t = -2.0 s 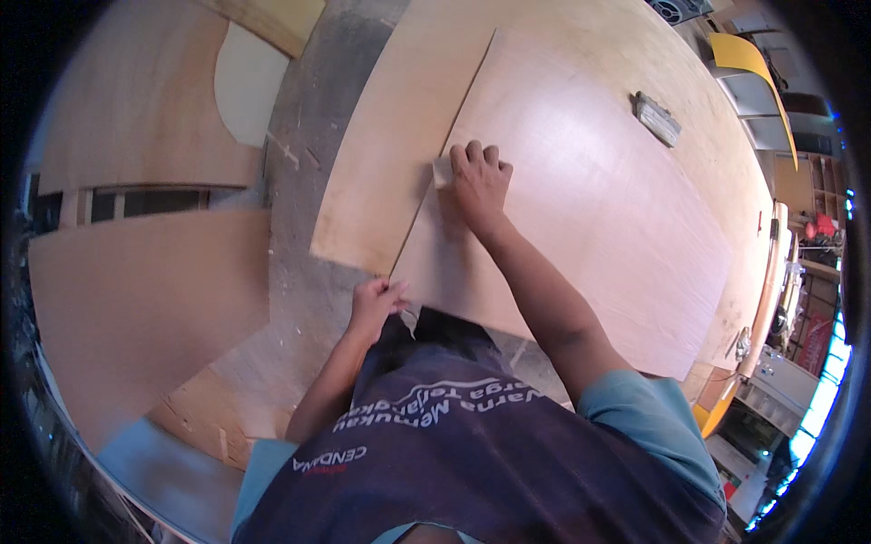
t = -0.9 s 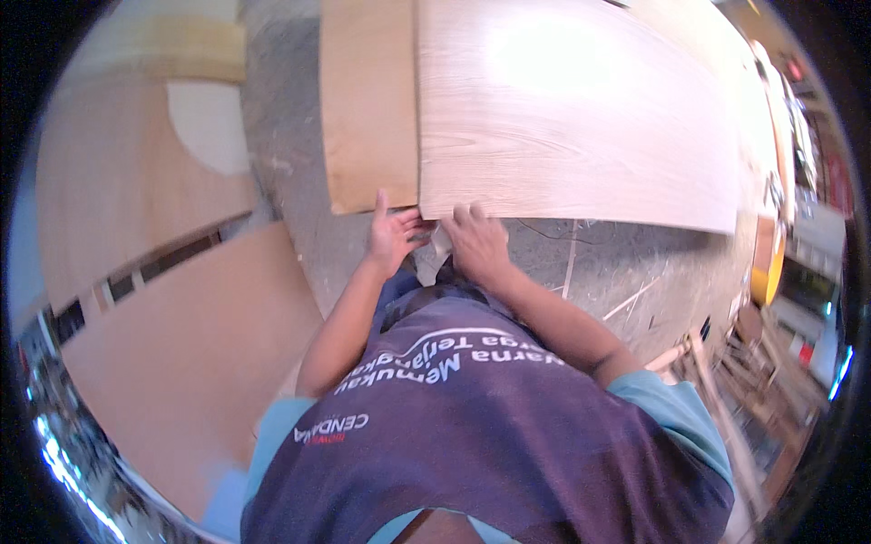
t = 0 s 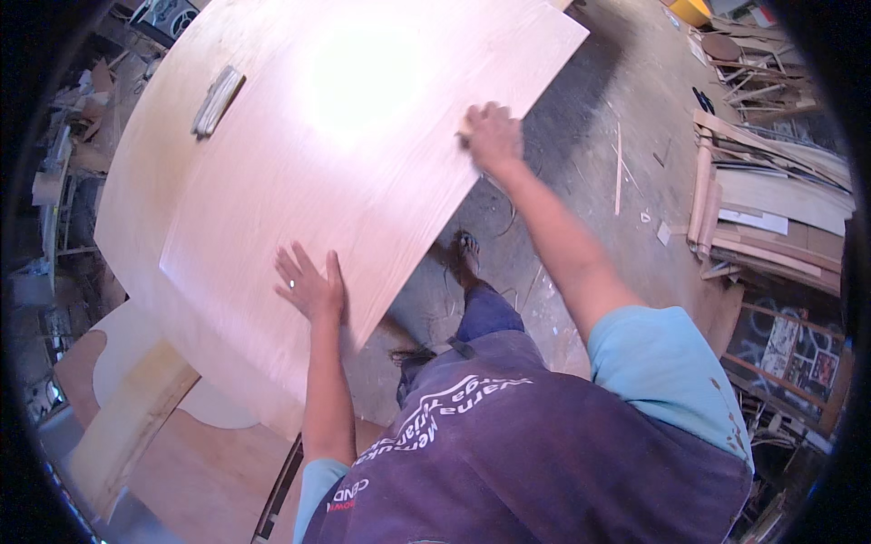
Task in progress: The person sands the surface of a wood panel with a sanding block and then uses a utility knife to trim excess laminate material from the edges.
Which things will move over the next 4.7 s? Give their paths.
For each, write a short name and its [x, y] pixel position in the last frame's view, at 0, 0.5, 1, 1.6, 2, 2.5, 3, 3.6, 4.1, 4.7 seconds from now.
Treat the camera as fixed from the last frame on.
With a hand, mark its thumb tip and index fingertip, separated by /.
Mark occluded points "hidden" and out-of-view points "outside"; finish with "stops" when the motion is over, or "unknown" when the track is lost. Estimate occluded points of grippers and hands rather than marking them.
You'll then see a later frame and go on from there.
small wooden sanding block: [470, 133] [499, 88] [553, 21] [464, 61] [455, 36] outside outside outside outside outside
left hand: [330, 254]/[293, 245] [324, 272]/[286, 260] [328, 274]/[291, 260] [291, 194]/[258, 194] [283, 174]/[252, 176] [284, 177]/[253, 177] [285, 183]/[252, 182] [291, 182]/[255, 178] [286, 188]/[251, 185] [284, 197]/[248, 193]
right hand: [469, 136]/[476, 118] [496, 100]/[499, 84] [547, 28]/[554, 20] [464, 71]/[467, 55] [461, 45]/[463, 40] outside outside outside [370, 3]/outside outside

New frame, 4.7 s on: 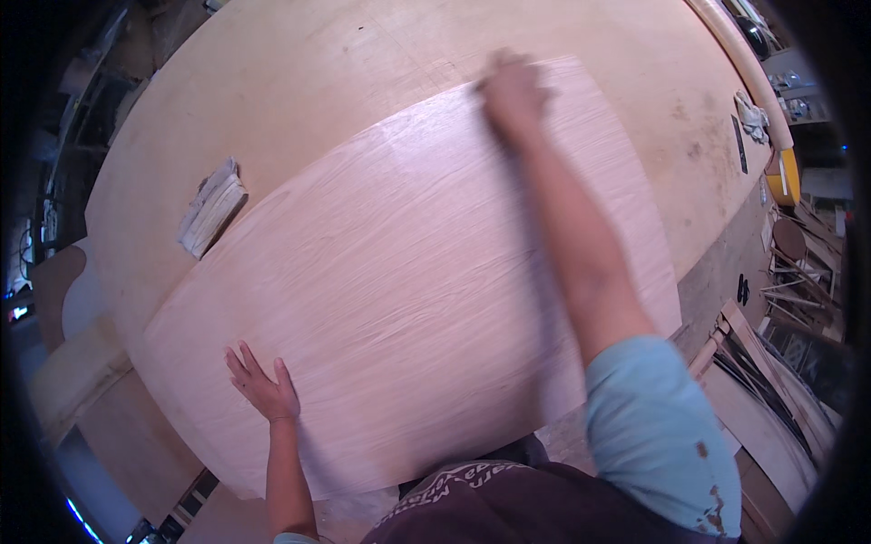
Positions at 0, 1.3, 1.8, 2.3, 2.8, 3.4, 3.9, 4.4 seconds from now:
small wooden sanding block: [490, 79] [214, 283] [161, 329] [412, 282] [204, 344] [315, 357] [203, 392] [247, 419]
left hand: [278, 360]/[241, 342] [284, 416]/[246, 399] [286, 452]/[255, 450] [275, 453]/[245, 455] [284, 452]/[252, 452] [276, 452]/[245, 455] [274, 449]/[247, 446] [293, 480]/[269, 472]
right hand: [485, 86]/[501, 71] [216, 280]/[207, 278] [161, 326]/[157, 328] [402, 280]/[386, 271] [202, 340]/[196, 339] [313, 355]/[296, 350] [200, 391]/[195, 387] [249, 420]/[241, 415]

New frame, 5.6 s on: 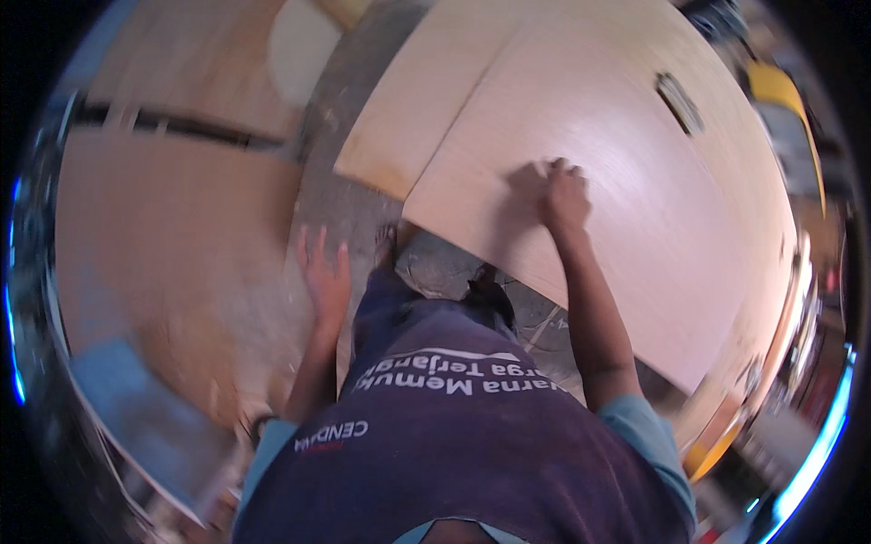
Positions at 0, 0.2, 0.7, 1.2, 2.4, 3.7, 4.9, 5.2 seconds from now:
small wooden sanding block: [550, 170] [459, 200] [637, 332] [524, 204] [560, 461] [734, 391] [748, 396] [748, 396]
flat dark metal blade: hidden hidden hidden [750, 378] [750, 378] [750, 378] [723, 426] [720, 395]
left hand: [348, 247]/[329, 226] [384, 210]/[378, 182] [452, 211]/[466, 178] [419, 222]/[432, 191] [630, 338]/[650, 328] [691, 373]/[702, 355] [673, 405]/[681, 393] [639, 380]/[627, 376]
right hand: [539, 180]/[549, 170] [456, 212]/[465, 189] [619, 309]/[630, 315] [509, 212]/[533, 200] [534, 445]/[535, 443] [719, 383]/[722, 374] [719, 415]/[716, 413] [704, 389]/[709, 385]

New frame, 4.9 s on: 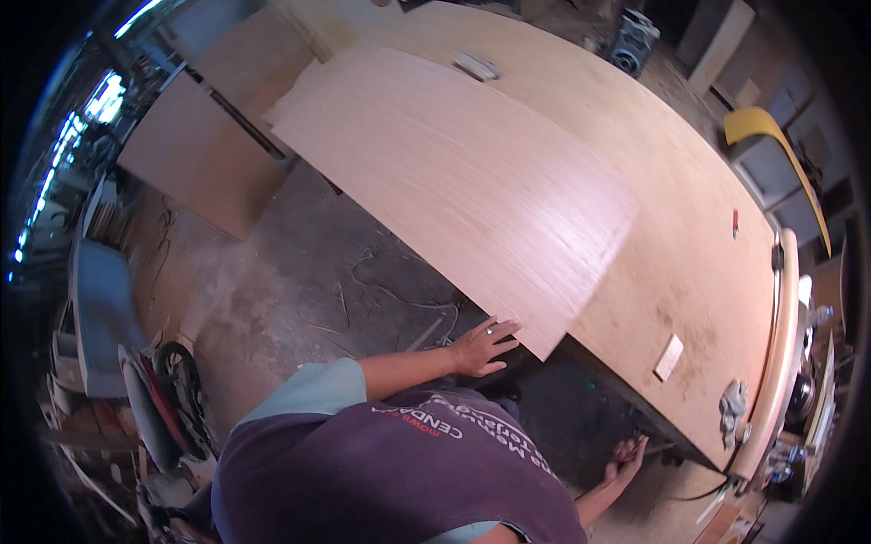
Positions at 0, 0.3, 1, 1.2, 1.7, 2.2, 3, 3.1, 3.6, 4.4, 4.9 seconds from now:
flat dark metal blade: [648, 450] [622, 380] [591, 314] [579, 290] [549, 241] [401, 153] [321, 72] [322, 71] [328, 74] [345, 63] [281, 97]
left hand: [503, 361]/[513, 339] [425, 288]/[417, 289] [424, 229]/[425, 235] [417, 226]/[420, 230] [322, 225]/[320, 238] [280, 304]/[278, 312] [227, 250]/[228, 252] [219, 248]/[219, 249] [216, 188]/[216, 191] [291, 83]/[291, 83] [382, 17]/[383, 18]
right hand: [645, 439]/[638, 438] [597, 380]/[613, 383] [554, 359]/[565, 350] [551, 355]/[571, 343] [541, 271]/[560, 269] [414, 175]/[428, 165] [332, 87]/[340, 75] [328, 87]/[337, 76] [336, 88]/[344, 84] [342, 86]/[352, 81] [294, 106]/[288, 111]

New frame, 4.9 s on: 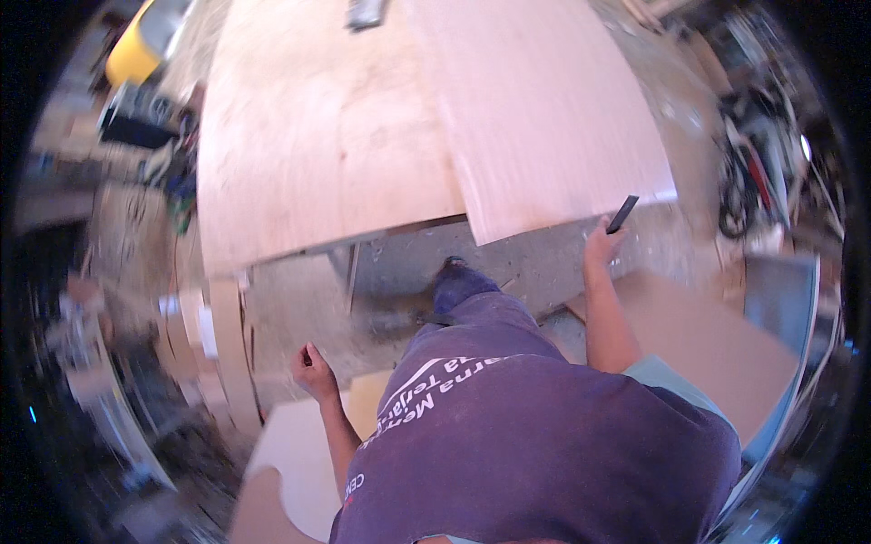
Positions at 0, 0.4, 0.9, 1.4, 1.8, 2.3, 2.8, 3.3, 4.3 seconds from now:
laminated wood panel: [538, 88] [538, 88] [515, 76] [505, 87] [502, 85] [512, 79] stops
flat dark metal blade: [621, 216] [576, 240] [548, 269] [475, 287] [479, 271] [455, 287] [445, 258] [444, 257] [494, 251]
left hand: [312, 345]/[312, 348] [351, 210]/[350, 207] [419, 120]/[408, 91] [501, 208]/[531, 172] [501, 204]/[532, 167] unknown
right hand: [595, 217]/[603, 223] [555, 215]/[564, 230] [553, 245]/[559, 258] [482, 271]/[484, 270] [473, 251]/[482, 251] [458, 277]/[462, 270] [437, 259]/[460, 255] [441, 258]/[454, 254] [494, 248]/[482, 244]

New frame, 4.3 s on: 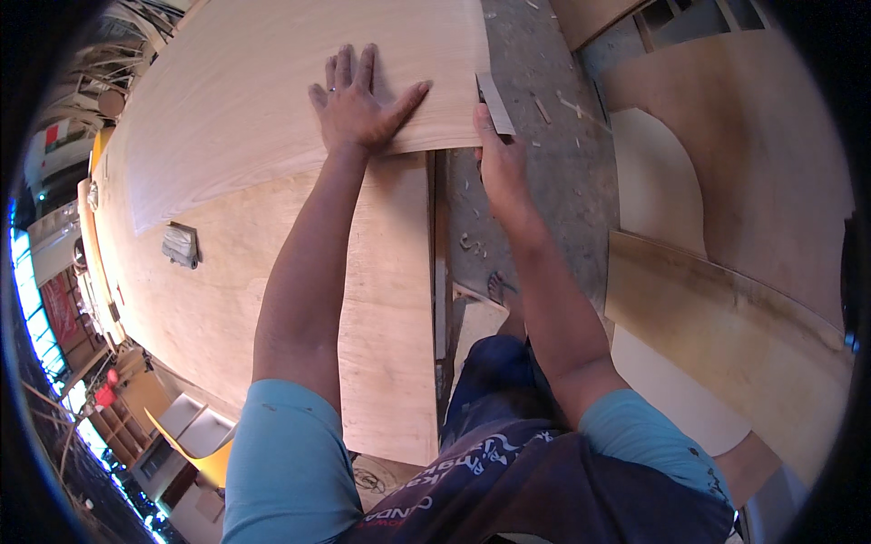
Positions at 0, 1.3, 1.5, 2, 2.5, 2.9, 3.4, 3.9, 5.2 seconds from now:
flat dark metal blade: [483, 109] [486, 128] [485, 118] [486, 102] [474, 66] [468, 19] outside outside [656, 242]
thin laminate offcut strip: [495, 105] [495, 105] [495, 105] [498, 88] [493, 61] [502, 24] outside outside outside
left hand: [422, 90]/[364, 47] [424, 90]/[366, 45] [424, 90]/[365, 47] [423, 92]/[365, 49] [420, 95]/[364, 52] [419, 100]/[364, 55] [420, 106]/[365, 57] stops
right hand: [478, 107]/[471, 124] [488, 133]/[486, 162] [485, 120]/[483, 152] [480, 109]/[478, 116] [472, 68]/[465, 73] [462, 20]/[464, 19] outside outside [643, 250]/[646, 253]

